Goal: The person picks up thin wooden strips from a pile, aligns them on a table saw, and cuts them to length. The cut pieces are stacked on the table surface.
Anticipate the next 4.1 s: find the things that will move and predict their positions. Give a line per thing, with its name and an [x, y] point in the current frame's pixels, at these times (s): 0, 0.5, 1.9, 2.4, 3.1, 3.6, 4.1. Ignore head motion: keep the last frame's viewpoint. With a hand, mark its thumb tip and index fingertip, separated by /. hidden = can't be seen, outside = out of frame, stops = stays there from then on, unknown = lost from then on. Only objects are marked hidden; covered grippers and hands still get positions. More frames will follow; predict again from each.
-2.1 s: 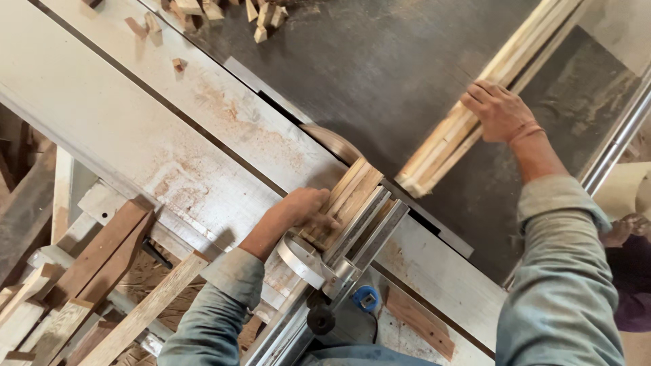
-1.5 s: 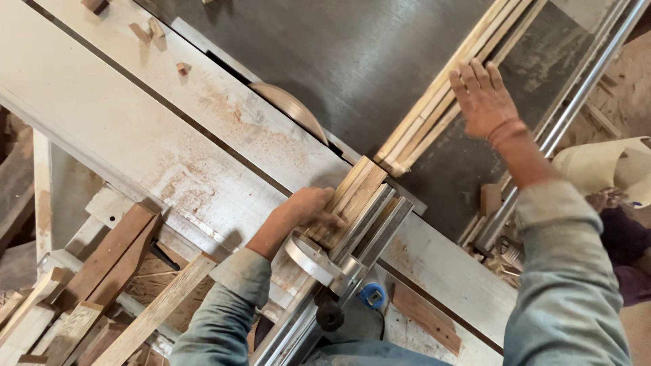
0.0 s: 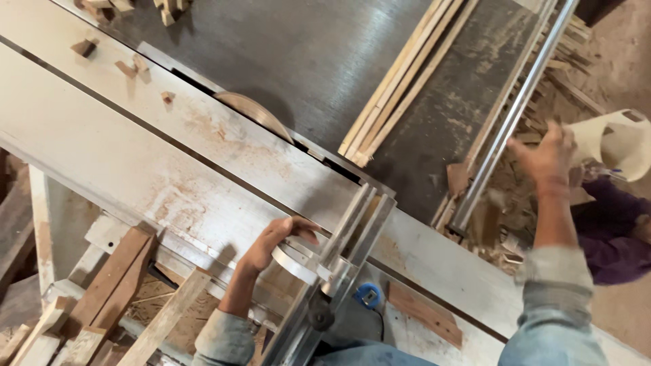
bundle of long thin wooden strips: [409, 73] [407, 57] [369, 120] [361, 121] [371, 110] [375, 112] [405, 74]
left hand: [289, 219]/[316, 230] [290, 219]/[318, 229] [332, 223]/[314, 209] [333, 222]/[318, 204] stops
right hand: [506, 140]/[551, 118] [405, 30]/[463, 13] [361, 107]/[411, 93] [413, 99]/[407, 69] [400, 100]/[375, 84] stops

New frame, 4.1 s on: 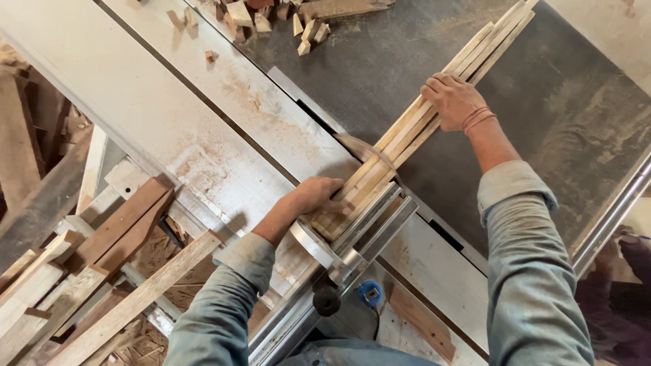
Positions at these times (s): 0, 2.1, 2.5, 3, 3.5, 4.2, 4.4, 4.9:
bundle of long thin wooden strips: [453, 83] [454, 82] [454, 82] [453, 75] [407, 105] [398, 138] stops
bundle of short wooden strips: [351, 198] [535, 208] hidden hidden hidden hidden hidden hidden
left hand: [350, 214]/[335, 197] [313, 200]/[334, 196] [314, 200]/[331, 212] [315, 203]/[312, 231] [314, 199]/[322, 187] [347, 214]/[335, 198] [345, 217]/[333, 202] [342, 216]/[329, 202]
right hand: [439, 107]/[421, 89] [557, 202]/[588, 203] [553, 158]/[597, 151] [456, 38]/[513, 26] [402, 85]/[460, 74] [417, 77]/[478, 55] [422, 84]/[479, 57] [435, 87]/[459, 61]

